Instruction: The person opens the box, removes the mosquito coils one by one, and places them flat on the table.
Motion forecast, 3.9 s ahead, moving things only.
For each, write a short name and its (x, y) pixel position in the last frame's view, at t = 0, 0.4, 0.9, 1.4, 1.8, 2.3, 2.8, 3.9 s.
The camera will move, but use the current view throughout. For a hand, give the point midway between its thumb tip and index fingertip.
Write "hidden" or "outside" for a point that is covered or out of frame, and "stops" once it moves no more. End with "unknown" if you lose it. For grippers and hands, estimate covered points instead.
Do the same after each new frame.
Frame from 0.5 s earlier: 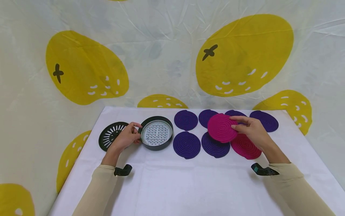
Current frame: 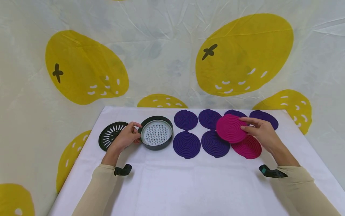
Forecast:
pink mosquito coil: (232, 129) (237, 130) (243, 132) (250, 134) (255, 135) (265, 138) (274, 140) (279, 147)
right hand: (245, 124) (250, 126) (257, 128) (263, 129) (269, 129) (278, 131) (286, 134) (294, 141)

